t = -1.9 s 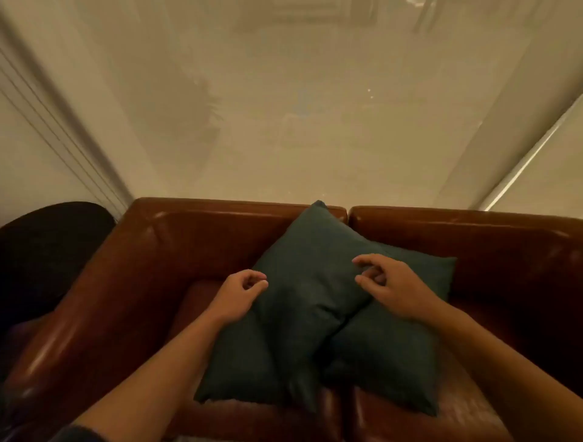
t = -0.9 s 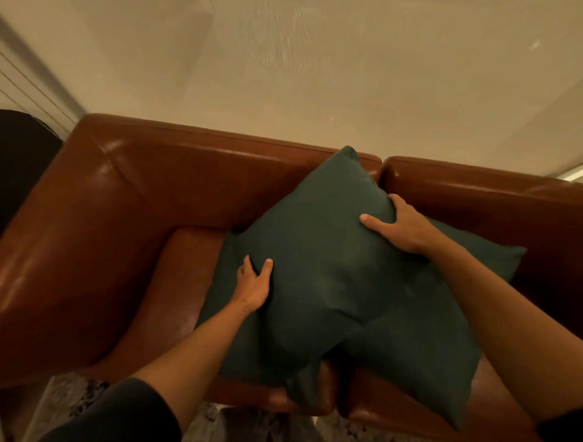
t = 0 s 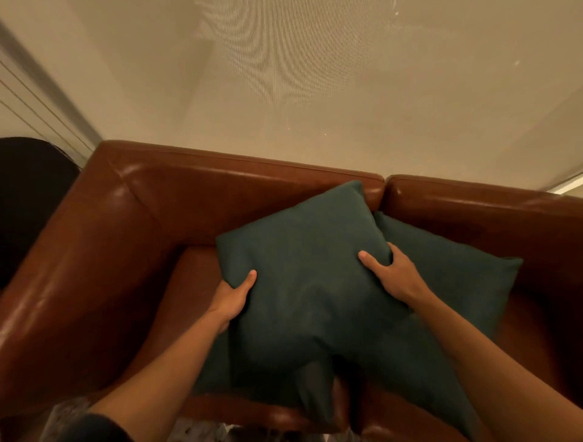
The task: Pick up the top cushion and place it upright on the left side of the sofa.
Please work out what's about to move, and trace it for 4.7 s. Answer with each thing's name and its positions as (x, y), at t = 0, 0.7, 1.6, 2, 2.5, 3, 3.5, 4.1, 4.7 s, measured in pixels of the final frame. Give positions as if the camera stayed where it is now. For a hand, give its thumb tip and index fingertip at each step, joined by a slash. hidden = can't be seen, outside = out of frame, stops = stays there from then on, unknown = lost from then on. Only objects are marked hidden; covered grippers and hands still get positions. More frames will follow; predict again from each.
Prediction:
dark teal square cushion: (308, 284) (299, 145) (253, 170) (222, 233) (188, 269) (181, 238) (137, 257) (128, 286) (128, 296)
left hand: (256, 271)/(250, 270) (155, 116)/(173, 117) (158, 111)/(113, 62) (213, 127)/(200, 114) (189, 169)/(169, 112) (98, 328)/(69, 241) (59, 306)/(45, 279) (53, 333)/(46, 298) (50, 311)/(52, 299)
right hand: (359, 252)/(375, 245) (485, 107)/(424, 127) (303, 169)/(323, 174) (242, 222)/(261, 194) (187, 230)/(208, 205) (198, 183)/(203, 186) (140, 190)/(164, 154) (104, 212)/(145, 173) (112, 233)/(131, 210)

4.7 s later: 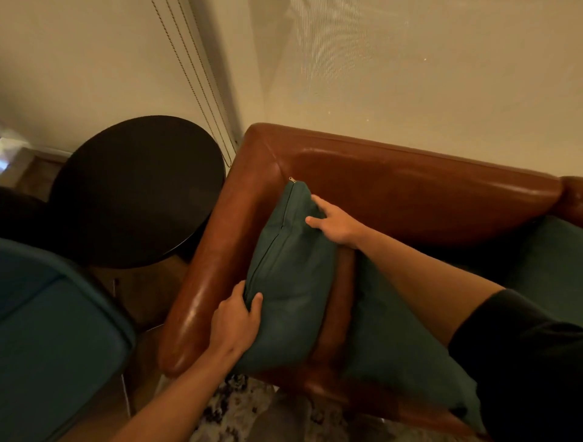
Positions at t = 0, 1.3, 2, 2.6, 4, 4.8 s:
dark teal square cushion: (291, 281) (284, 281) (286, 281) (283, 280) (293, 286) (288, 297)
left hand: (260, 292)/(249, 279) (271, 280)/(259, 257) (261, 284)/(254, 270) (251, 344)/(244, 340) (293, 276)/(284, 251) (286, 286)/(276, 260)
right hand: (303, 220)/(309, 197) (286, 219)/(302, 196) (286, 192)/(301, 207) (291, 211)/(289, 206) (303, 285)/(330, 277) (294, 294)/(322, 281)

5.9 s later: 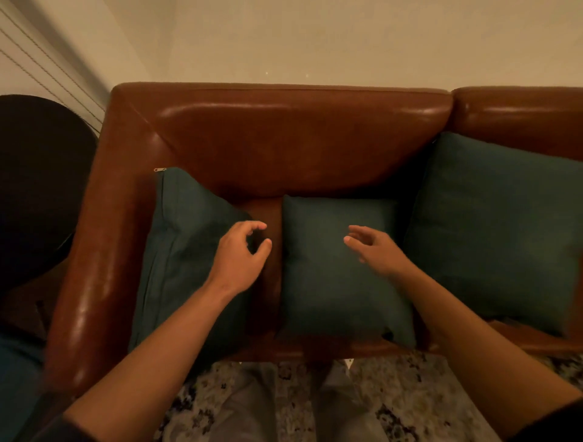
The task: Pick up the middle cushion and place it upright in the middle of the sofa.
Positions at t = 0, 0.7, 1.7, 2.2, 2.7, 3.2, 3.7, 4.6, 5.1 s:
dark teal square cushion: (342, 269) (342, 269) (348, 268) (345, 210) (387, 102) outside (570, 73) outside (527, 37)
left hand: (267, 241)/(264, 227) (304, 254)/(291, 248) (317, 247)/(301, 245) (296, 212)/(281, 202) (272, 92)/(265, 80) outside outside outside outside
right hand: (343, 239)/(347, 228) (399, 241)/(400, 241) (395, 217)/(389, 226) (436, 186)/(430, 184) (520, 113)/(482, 87) outside outside outside outside

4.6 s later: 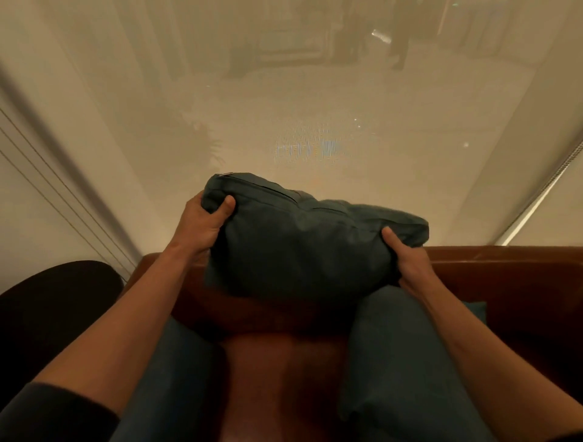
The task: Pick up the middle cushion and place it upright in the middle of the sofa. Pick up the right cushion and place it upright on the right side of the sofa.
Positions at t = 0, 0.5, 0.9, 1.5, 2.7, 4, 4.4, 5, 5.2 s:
dark teal square cushion: (308, 246) (302, 253) (282, 285) (284, 306) (275, 316) (276, 322) stops
left hand: (233, 196)/(233, 194) (223, 218)/(225, 220) (212, 251)/(216, 249) (226, 287)/(228, 282) (229, 290)/(220, 291) (265, 286)/(267, 282) (296, 306)/(298, 302) (367, 332)/(366, 328) (372, 333)/(366, 331)
right hand: (383, 228)/(383, 224) (372, 209)/(375, 214) (337, 240)/(341, 247) (333, 277)/(333, 283) (315, 285)/(323, 290) (337, 290)/(341, 288) (376, 312)/(377, 307) (464, 343)/(461, 339) (480, 349)/(479, 347)

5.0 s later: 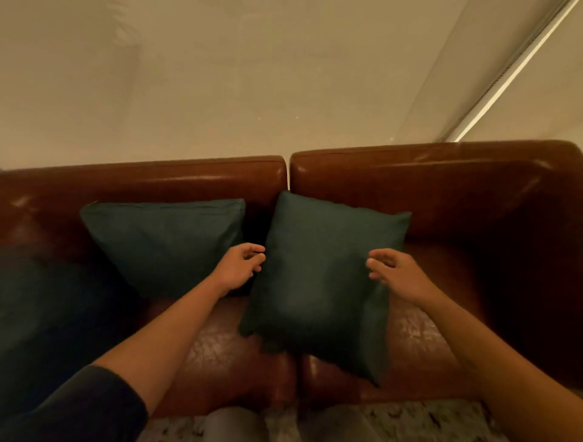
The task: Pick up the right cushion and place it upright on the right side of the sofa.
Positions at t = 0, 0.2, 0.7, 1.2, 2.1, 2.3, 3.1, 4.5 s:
dark teal square cushion: (323, 281) (323, 281) (326, 278) (326, 279) (321, 243) (327, 217) (316, 202) (312, 186)
left hand: (262, 257)/(263, 253) (273, 256)/(270, 253) (278, 240)/(265, 252) (275, 238)/(265, 256) (233, 220)/(250, 232) (212, 181)/(223, 187) (321, 65)/(288, 85) (244, 168)/(239, 138)
right hand: (368, 264)/(368, 259) (388, 267)/(389, 264) (380, 246)/(377, 263) (383, 243)/(373, 259) (386, 206)/(392, 208) (386, 190)/(402, 182) (360, 176)/(380, 139) (422, 220)/(417, 195)

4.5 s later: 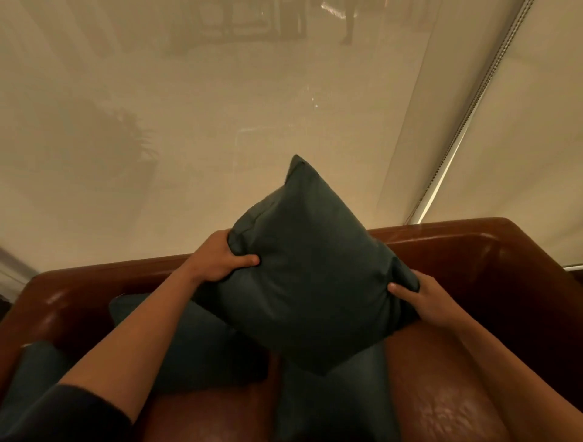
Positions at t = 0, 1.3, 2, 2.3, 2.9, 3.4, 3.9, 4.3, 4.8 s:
dark teal square cushion: (308, 269) (323, 302) (396, 294) (461, 286) (518, 314) (528, 327) (549, 328) (551, 338) (551, 339)
left hand: (261, 260)/(255, 239) (263, 254)/(272, 263) (341, 232)/(344, 255) (410, 226)/(407, 235) (479, 245)/(471, 253) (493, 263)/(484, 272) (524, 267)/(513, 272) (528, 276)/(517, 280) (483, 290)/(479, 291)
right hand: (386, 287)/(384, 270) (354, 286)/(356, 269) (445, 303)/(440, 264) (510, 297)/(506, 267) (562, 323)/(561, 306) (571, 342)/(578, 329) outside outside (575, 337)/outside

